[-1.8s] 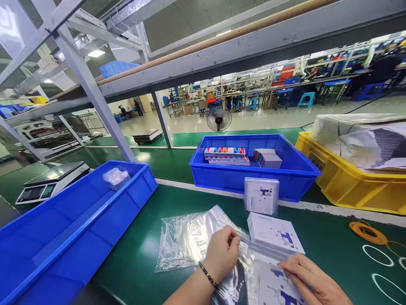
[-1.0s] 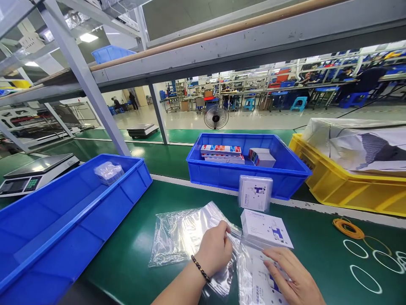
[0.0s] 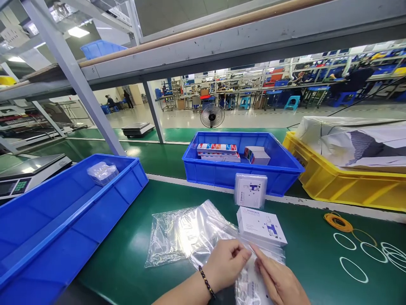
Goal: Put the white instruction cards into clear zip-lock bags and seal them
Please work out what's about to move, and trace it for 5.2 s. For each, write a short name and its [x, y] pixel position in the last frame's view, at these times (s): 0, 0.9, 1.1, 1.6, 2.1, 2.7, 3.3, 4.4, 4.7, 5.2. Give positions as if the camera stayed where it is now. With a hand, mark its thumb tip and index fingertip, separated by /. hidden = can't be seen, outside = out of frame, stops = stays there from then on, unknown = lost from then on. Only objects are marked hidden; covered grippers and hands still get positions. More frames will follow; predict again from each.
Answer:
clear zip-lock bag: [232, 258] [246, 278] [245, 278] [254, 281] [257, 281] [258, 289] [261, 287] [262, 286] stops
white instruction card: [263, 224] [263, 224] [263, 224] [263, 224] [262, 221] [266, 244] [262, 296] [264, 291] [266, 285] [266, 285]
left hand: [248, 253]/[248, 261] [250, 271]/[247, 284] [246, 263]/[243, 273] [244, 268]/[247, 271] [245, 266]/[244, 269] [249, 270]/[253, 273] [256, 259]/[250, 253] [241, 246]/[240, 248] [220, 248]/[219, 238] [219, 239]/[225, 231]
right hand: [260, 266]/[247, 243] [256, 258]/[262, 278] [256, 263]/[253, 258] [261, 269]/[267, 289] [275, 236]/[272, 228] [287, 238]/[286, 237] [264, 268]/[268, 288] [267, 260]/[261, 265] [268, 252]/[263, 239] [259, 261]/[254, 255]

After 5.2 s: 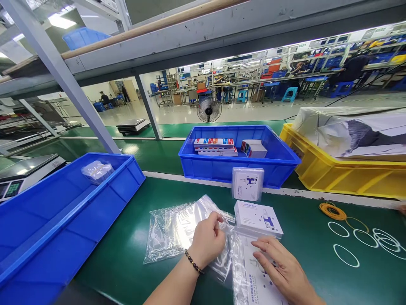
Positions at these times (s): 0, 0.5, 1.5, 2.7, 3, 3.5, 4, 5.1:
clear zip-lock bag: [222, 250] [243, 267] [248, 271] [256, 275] [256, 282] [252, 279] [252, 279] [250, 283]
white instruction card: [259, 217] [259, 217] [259, 217] [273, 214] [266, 246] [251, 291] [251, 290] [250, 294]
left hand: [216, 233]/[223, 225] [247, 252]/[249, 257] [241, 243]/[236, 255] [247, 263]/[249, 268] [249, 260]/[249, 262] [255, 256]/[249, 248] [248, 252]/[244, 254] [250, 258]/[248, 260]
right hand: [256, 253]/[251, 247] [258, 256]/[242, 238] [252, 260]/[246, 249] [293, 224]/[290, 213] [281, 233]/[275, 226] [258, 258]/[264, 279] [256, 252]/[262, 265] [254, 255]/[257, 270]

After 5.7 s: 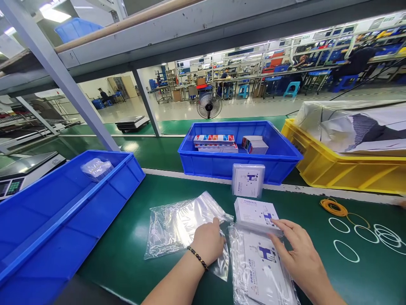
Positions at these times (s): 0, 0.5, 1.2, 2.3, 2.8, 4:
clear zip-lock bag: [217, 250] [245, 253] [260, 261] [260, 264] [260, 266] [257, 272]
white instruction card: [257, 213] [257, 213] [257, 213] [257, 213] [259, 212] [257, 280]
left hand: [221, 236]/[218, 227] [226, 243]/[235, 234] [245, 242]/[246, 252] [240, 256]/[239, 259] [245, 255]/[242, 258] [254, 251]/[248, 241]
right hand: [273, 233]/[269, 225] [256, 253]/[251, 234] [249, 257]/[240, 243] [255, 257]/[262, 274] [270, 226]/[269, 216] [259, 257]/[259, 268]

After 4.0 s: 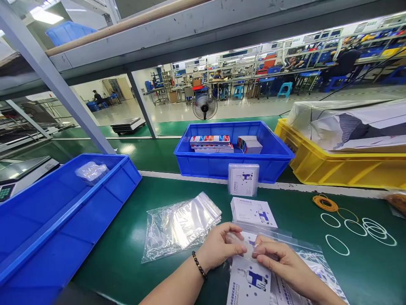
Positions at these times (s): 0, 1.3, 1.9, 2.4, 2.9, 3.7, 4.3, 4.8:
white instruction card: [251, 277] [253, 266] hidden hidden hidden hidden hidden hidden
stack of bagged instruction cards: [282, 280] [282, 280] [275, 283] [268, 290] [262, 304] [267, 300] outside outside
left hand: [249, 249]/[243, 240] [234, 238]/[232, 223] [242, 257]/[235, 234] [243, 260]/[240, 236] [242, 256]/[241, 235] [246, 272]/[233, 228] [227, 281]/[215, 247] [237, 269]/[224, 231]
right hand: [254, 255]/[255, 265] [263, 234]/[255, 223] outside/[306, 276] [307, 297]/[286, 266] outside/[322, 286] [278, 275]/[272, 270] [233, 275]/[231, 268] [264, 288]/[253, 247]

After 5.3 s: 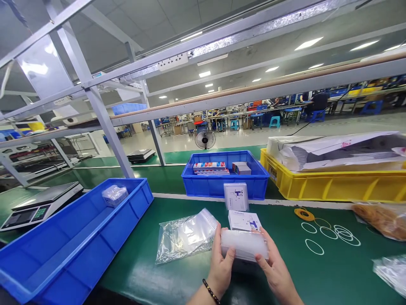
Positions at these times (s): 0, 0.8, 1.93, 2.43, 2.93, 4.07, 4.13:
stack of bagged instruction cards: [244, 246] [243, 242] [246, 239] [247, 240] [252, 222] [237, 196] [237, 195]
left hand: [233, 245]/[219, 224] [233, 241]/[218, 219] [235, 237]/[221, 221] [236, 237]/[227, 220] [237, 211]/[239, 208] unknown

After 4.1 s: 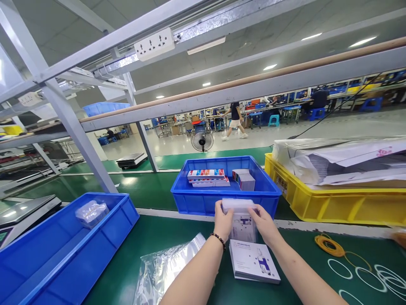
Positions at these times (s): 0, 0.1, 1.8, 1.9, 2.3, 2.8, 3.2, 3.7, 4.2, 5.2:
clear zip-lock bag: hidden hidden hidden hidden hidden [197, 267] outside outside outside outside
right hand: [246, 206]/[246, 206] [246, 204]/[245, 204] [254, 203]/[244, 205] [259, 206]/[254, 206] [266, 248]/[275, 240] [266, 291]/[262, 272] outside/[239, 291] unknown

